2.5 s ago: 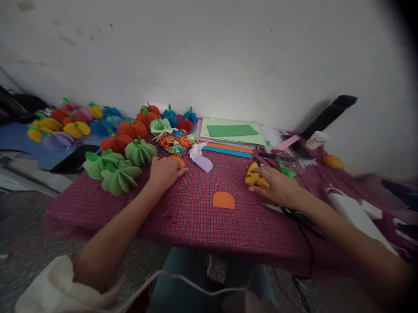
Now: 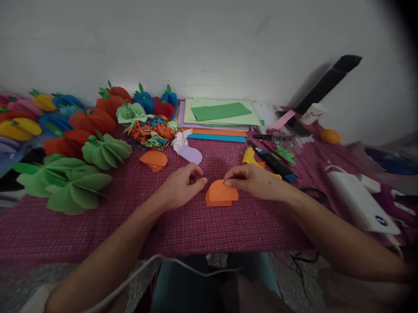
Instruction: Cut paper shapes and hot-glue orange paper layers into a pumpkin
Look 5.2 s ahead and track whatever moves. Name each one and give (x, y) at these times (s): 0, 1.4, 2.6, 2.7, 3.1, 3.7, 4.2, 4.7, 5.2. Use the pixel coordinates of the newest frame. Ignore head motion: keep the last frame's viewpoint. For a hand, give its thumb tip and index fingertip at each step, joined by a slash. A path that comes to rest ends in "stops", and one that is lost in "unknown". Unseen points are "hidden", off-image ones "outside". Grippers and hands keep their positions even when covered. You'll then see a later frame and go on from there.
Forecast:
left hand: (207, 181)/(204, 179) (211, 201)/(208, 177) (209, 200)/(208, 177) (209, 200)/(209, 177) (209, 200)/(209, 177) (208, 199)/(209, 178) (211, 207)/(219, 209) (212, 216)/(224, 216) (207, 216)/(217, 211)
right hand: (223, 184)/(223, 188) (220, 188)/(220, 191) (221, 189)/(221, 192) (221, 189)/(221, 192) (222, 189)/(221, 189) (227, 195)/(222, 202) (226, 198)/(225, 203) (233, 211)/(223, 209) (240, 212)/(222, 207)

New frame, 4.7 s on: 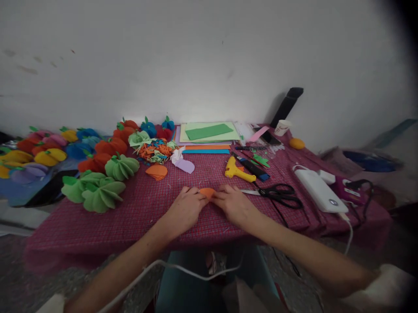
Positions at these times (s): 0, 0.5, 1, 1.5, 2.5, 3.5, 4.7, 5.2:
left hand: (201, 205)/(210, 207) (197, 205)/(205, 203) (200, 207)/(206, 202) (201, 205)/(207, 198) (232, 234)/(214, 201) (229, 222)/(214, 198) (226, 225)/(212, 202) (230, 228)/(212, 201)
right hand: (217, 202)/(211, 203) (222, 202)/(209, 200) (214, 200)/(206, 197) (223, 198)/(212, 192) (221, 208)/(213, 195) (215, 198)/(208, 188) (237, 185)/(230, 174) (243, 177)/(236, 165)

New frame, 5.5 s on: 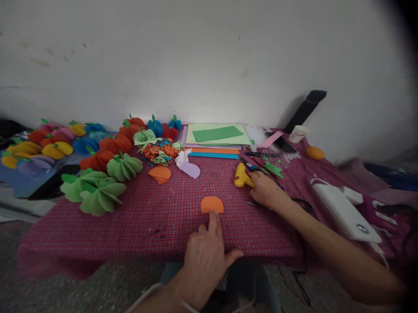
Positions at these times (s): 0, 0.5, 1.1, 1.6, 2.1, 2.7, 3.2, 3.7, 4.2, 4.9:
yellow hot glue gun: (243, 177) (243, 181) (223, 194) (221, 196) (220, 196) (220, 194) (219, 193) (219, 189) (226, 187) (234, 187)
right hand: (254, 188)/(248, 176) (247, 197)/(242, 194) (234, 213)/(239, 217) (233, 214)/(237, 218) (230, 213)/(236, 217) (230, 211)/(236, 214) (228, 210)/(237, 214) (227, 206)/(236, 210) (231, 203)/(240, 208) (239, 204)/(249, 209)

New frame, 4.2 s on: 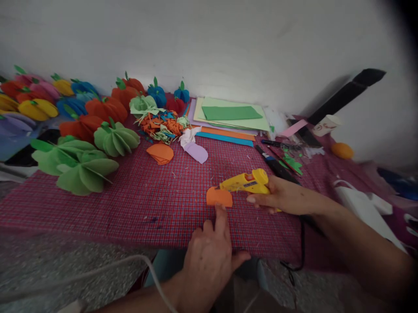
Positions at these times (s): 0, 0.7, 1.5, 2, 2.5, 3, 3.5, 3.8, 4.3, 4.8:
yellow hot glue gun: (249, 183) (258, 185) (270, 196) (271, 201) (269, 196) (266, 189) (258, 184) (258, 184) (267, 190) (271, 200)
left hand: (242, 253)/(223, 217) (241, 249)/(223, 213) (240, 248)/(223, 211) stops
right hand: (248, 201)/(255, 207) (258, 203)/(266, 209) (271, 217)/(285, 224) (274, 223)/(284, 229) (271, 218)/(281, 221) (266, 208)/(276, 214) (258, 201)/(268, 209) (257, 202)/(269, 208) (266, 209)/(281, 217) (272, 221)/(285, 227)

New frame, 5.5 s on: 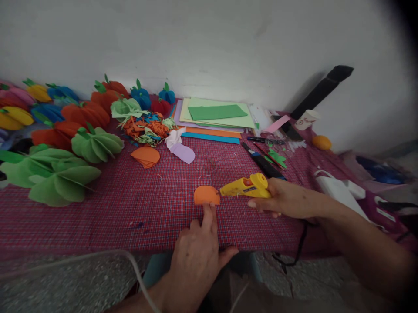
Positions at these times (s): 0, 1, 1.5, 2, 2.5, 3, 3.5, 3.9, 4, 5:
yellow hot glue gun: (249, 187) (226, 179) (222, 188) (222, 188) (225, 179) (234, 177) (243, 181) (250, 188) (251, 189) (241, 170)
left hand: (228, 245)/(212, 208) (229, 245)/(212, 207) (230, 247)/(212, 210) (229, 247)/(212, 211) (229, 246)/(212, 208) (228, 245)/(212, 209) (228, 245)/(212, 207) (228, 245)/(212, 208) (228, 245)/(212, 209) (176, 180)/(171, 168)
right hand: (248, 204)/(262, 211) (225, 196)/(239, 202) (223, 206)/(238, 212) (223, 206)/(239, 212) (225, 197)/(237, 202) (233, 196)/(249, 202) (243, 200)/(259, 206) (250, 207)/(267, 215) (251, 209)/(268, 216) (244, 180)/(244, 164)

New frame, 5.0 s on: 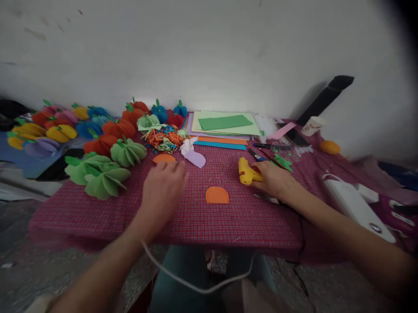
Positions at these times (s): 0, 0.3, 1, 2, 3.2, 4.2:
orange rounded paper piece: hidden hidden (166, 163) (222, 184) (218, 193) (218, 194)
left hand: (193, 178)/(188, 170) (177, 168)/(170, 166) (167, 155)/(164, 160) (215, 184)/(213, 189) (208, 196)/(204, 182) (207, 196)/(205, 182)
right hand: (250, 182)/(251, 168) (247, 179)/(247, 163) (241, 177)/(240, 172) (225, 181)/(224, 184) (221, 188)/(222, 192) (221, 189)/(222, 192)

